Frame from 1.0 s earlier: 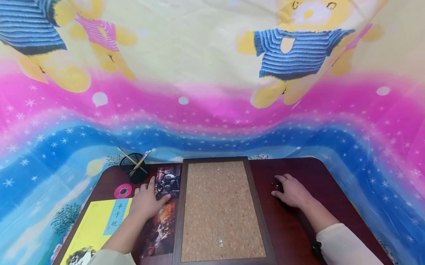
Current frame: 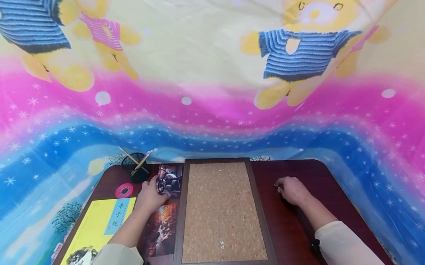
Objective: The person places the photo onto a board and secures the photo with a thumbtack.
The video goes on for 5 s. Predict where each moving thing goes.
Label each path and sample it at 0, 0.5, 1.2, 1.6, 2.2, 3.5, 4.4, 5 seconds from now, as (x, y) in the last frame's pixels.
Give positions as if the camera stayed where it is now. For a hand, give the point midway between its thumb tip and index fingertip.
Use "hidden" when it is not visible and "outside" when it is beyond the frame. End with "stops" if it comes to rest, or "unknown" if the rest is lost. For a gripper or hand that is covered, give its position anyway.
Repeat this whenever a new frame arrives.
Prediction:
motorcycle photo: (169, 182) (170, 182) (168, 181) (166, 181) (174, 177) (199, 178) (212, 179) (216, 179)
small thumbtack: (276, 186) (276, 186) (274, 185) (271, 184) (268, 183) (250, 175) (242, 171) (236, 171)
left hand: (164, 187) (166, 187) (164, 186) (162, 183) (169, 180) (194, 180) (207, 180) (212, 180)
right hand: (280, 189) (280, 190) (277, 187) (275, 185) (270, 183) (252, 175) (244, 173) (238, 171)

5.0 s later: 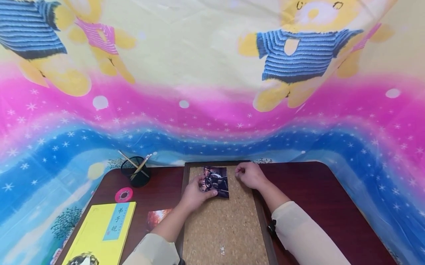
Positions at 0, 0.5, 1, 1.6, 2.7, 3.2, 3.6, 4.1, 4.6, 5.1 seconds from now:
small thumbtack: (236, 174) (232, 172) (225, 170) (221, 169) stops
right hand: (239, 175) (233, 173) (229, 171) (224, 169) stops

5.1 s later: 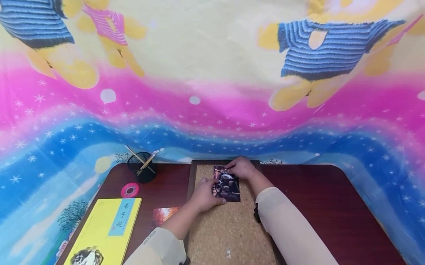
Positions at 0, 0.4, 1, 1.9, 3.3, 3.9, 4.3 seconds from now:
orange autumn scenery photo: (163, 216) (163, 216) (163, 216) (163, 216) (163, 216) (163, 216) (164, 236)
left hand: (224, 191) (223, 191) (220, 191) (204, 192) (177, 203) (170, 212) (168, 216)
right hand: (229, 170) (228, 169) (236, 171) (253, 179) (282, 189) (290, 193) (290, 193)

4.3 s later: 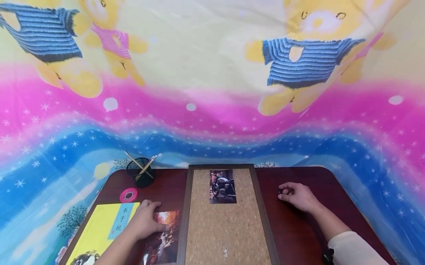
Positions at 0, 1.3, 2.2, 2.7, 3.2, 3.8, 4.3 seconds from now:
orange autumn scenery photo: (163, 236) (161, 234) (159, 231) (156, 230) (163, 225) (165, 220) (172, 215)
small thumbtack: (280, 193) (277, 193) (276, 193) (277, 192) (276, 192) (272, 192) (266, 192)
left hand: (166, 217) (164, 214) (164, 215) (164, 212) (163, 209) (167, 204) (175, 199)
right hand: (282, 193) (280, 193) (278, 192) (280, 191) (278, 191) (275, 191) (269, 192)

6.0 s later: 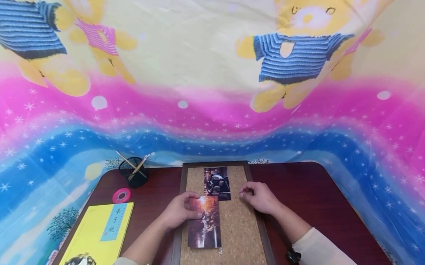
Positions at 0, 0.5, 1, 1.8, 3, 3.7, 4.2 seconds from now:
orange autumn scenery photo: (205, 222) (212, 225) (216, 226) stops
small thumbtack: (240, 195) (234, 198) (230, 197) (221, 201) (216, 205) stops
left hand: (203, 207) (209, 210) (212, 210) stops
right hand: (244, 196) (237, 197) (233, 199) (224, 202) (220, 206) stops

